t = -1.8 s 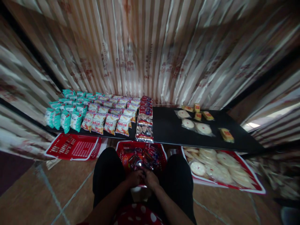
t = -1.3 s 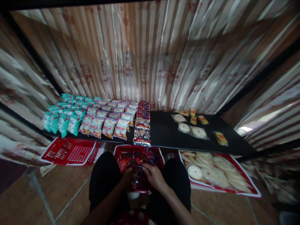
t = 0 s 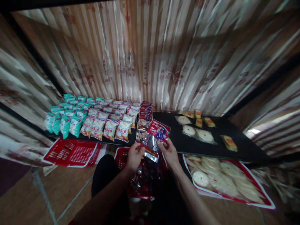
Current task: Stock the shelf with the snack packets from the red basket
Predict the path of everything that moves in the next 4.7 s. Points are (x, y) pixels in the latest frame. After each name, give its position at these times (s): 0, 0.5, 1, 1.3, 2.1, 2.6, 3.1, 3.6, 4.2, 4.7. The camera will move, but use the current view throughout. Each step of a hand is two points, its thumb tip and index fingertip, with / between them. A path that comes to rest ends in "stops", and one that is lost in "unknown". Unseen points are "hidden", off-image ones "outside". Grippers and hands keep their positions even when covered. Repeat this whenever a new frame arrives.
red and silver snack packet: (155, 140) (147, 134) (145, 133) (145, 133) stops
red and silver snack packet: hidden hidden hidden hidden (138, 174) (138, 174) (138, 177) (142, 179) (148, 175) (164, 199)
left hand: (145, 147)/(143, 147) (141, 139)/(139, 133) (139, 140)/(138, 134) (138, 140)/(138, 134) (136, 172)/(138, 175) (140, 183)/(141, 179) (140, 173)/(138, 172) (145, 191)/(149, 186) (154, 211)/(156, 212) (152, 188)/(153, 173)
right hand: (158, 141)/(159, 136) (151, 129)/(156, 122) (150, 130)/(151, 124) (149, 130)/(151, 124) (147, 169)/(144, 167) (140, 183)/(137, 181) (141, 182)/(138, 182) (147, 164)/(140, 170) (159, 169)/(150, 172) (161, 176)/(153, 177)

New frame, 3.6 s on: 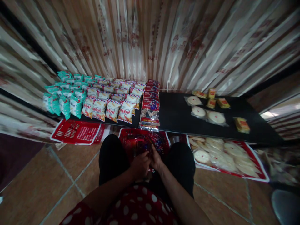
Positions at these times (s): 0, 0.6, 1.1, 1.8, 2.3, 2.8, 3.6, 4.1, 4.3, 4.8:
red and silver snack packet: (146, 156) (152, 154) (168, 175) (160, 146) (163, 132) (167, 116) (180, 134) (169, 153) (164, 162) (167, 173)
left hand: (149, 165)/(152, 162) (158, 182)/(158, 183) (157, 166)/(158, 152) (149, 144)/(148, 146) (153, 129)/(151, 132) (158, 121)/(157, 119) (172, 150)/(168, 139) (178, 179)/(176, 166) (170, 184)/(170, 178) (168, 181)/(165, 170)
right hand: (151, 143)/(144, 149) (164, 149)/(155, 151) (167, 156)/(158, 156) (168, 152)/(160, 151) (166, 147)/(161, 141) (173, 126)/(168, 124) (178, 155)/(175, 147) (175, 182)/(171, 170) (174, 178)/(173, 164) (175, 181)/(178, 164)

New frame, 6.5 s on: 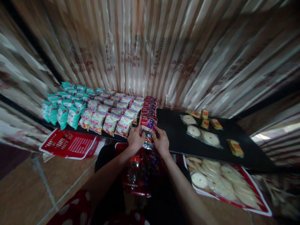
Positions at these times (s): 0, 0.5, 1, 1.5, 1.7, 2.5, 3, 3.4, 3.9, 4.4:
red and silver snack packet: (148, 131) (147, 131) (148, 132) (147, 132) (147, 131) (147, 133) (147, 136) (146, 136) (153, 137) (161, 114)
left hand: (143, 133)/(141, 127) (142, 134)/(140, 129) (143, 136)/(141, 129) (144, 136)/(141, 130) (144, 136)/(141, 130) (145, 137)/(141, 131) (142, 136)/(136, 129) (138, 136)/(136, 131) (146, 136)/(146, 131) (153, 116)/(151, 109)
right hand: (153, 132)/(154, 127) (156, 134)/(155, 129) (155, 136)/(156, 131) (146, 129)/(144, 124) (145, 128)/(144, 125) (161, 136)/(158, 132) (161, 137)/(159, 134) (163, 138)/(161, 135) (171, 141)/(164, 138) (164, 121)/(164, 121)

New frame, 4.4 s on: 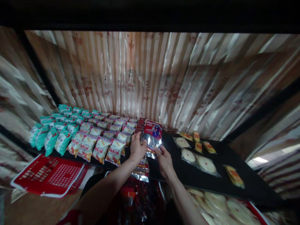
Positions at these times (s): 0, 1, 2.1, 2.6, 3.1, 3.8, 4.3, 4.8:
red and silver snack packet: (152, 139) (143, 126) stops
left hand: (144, 141)/(142, 133) (145, 136)/(147, 131) (144, 133)/(145, 128) (144, 134)/(145, 130) (142, 140)/(146, 137) (127, 224)/(129, 224) unknown
right hand: (154, 147)/(155, 146) (147, 127)/(148, 125) (148, 125)/(147, 124) (148, 128)/(148, 127) (152, 134)/(152, 132) (131, 222)/(128, 220) outside/(129, 219) (135, 221)/(133, 218)

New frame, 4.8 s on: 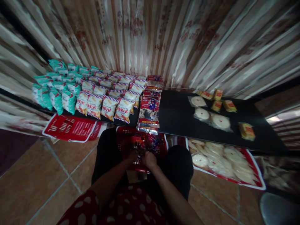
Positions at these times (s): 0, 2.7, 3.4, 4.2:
red and silver snack packet: (140, 153) (174, 154) (171, 137) (159, 88)
left hand: (143, 149)/(143, 149) (163, 168)/(158, 155) (160, 143)/(158, 141) (152, 105)/(155, 98)
right hand: (144, 157)/(142, 154) (175, 165)/(173, 163) (181, 142)/(176, 134) (165, 89)/(168, 84)

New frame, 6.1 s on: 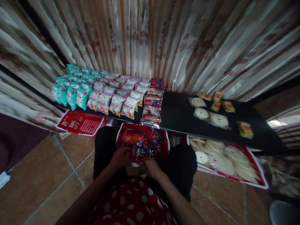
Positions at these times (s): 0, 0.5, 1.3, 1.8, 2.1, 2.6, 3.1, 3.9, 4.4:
red and silver snack packet: hidden hidden (146, 155) (148, 151) (150, 143) (161, 130) (160, 111) (155, 99) (155, 99)
left hand: (128, 153)/(132, 151) (134, 167)/(138, 162) (136, 165)/(140, 163) (141, 156)/(142, 151) (144, 151)/(141, 152) (155, 138)/(153, 137) (149, 117)/(149, 108) (149, 106)/(152, 102) (150, 107)/(150, 102)
right hand: (144, 169)/(141, 164) (148, 166)/(145, 166) (155, 159)/(151, 160) (154, 147)/(152, 149) (164, 139)/(162, 134) (167, 135)/(165, 132) (165, 108)/(165, 109) (161, 97)/(165, 92) (160, 97)/(162, 94)

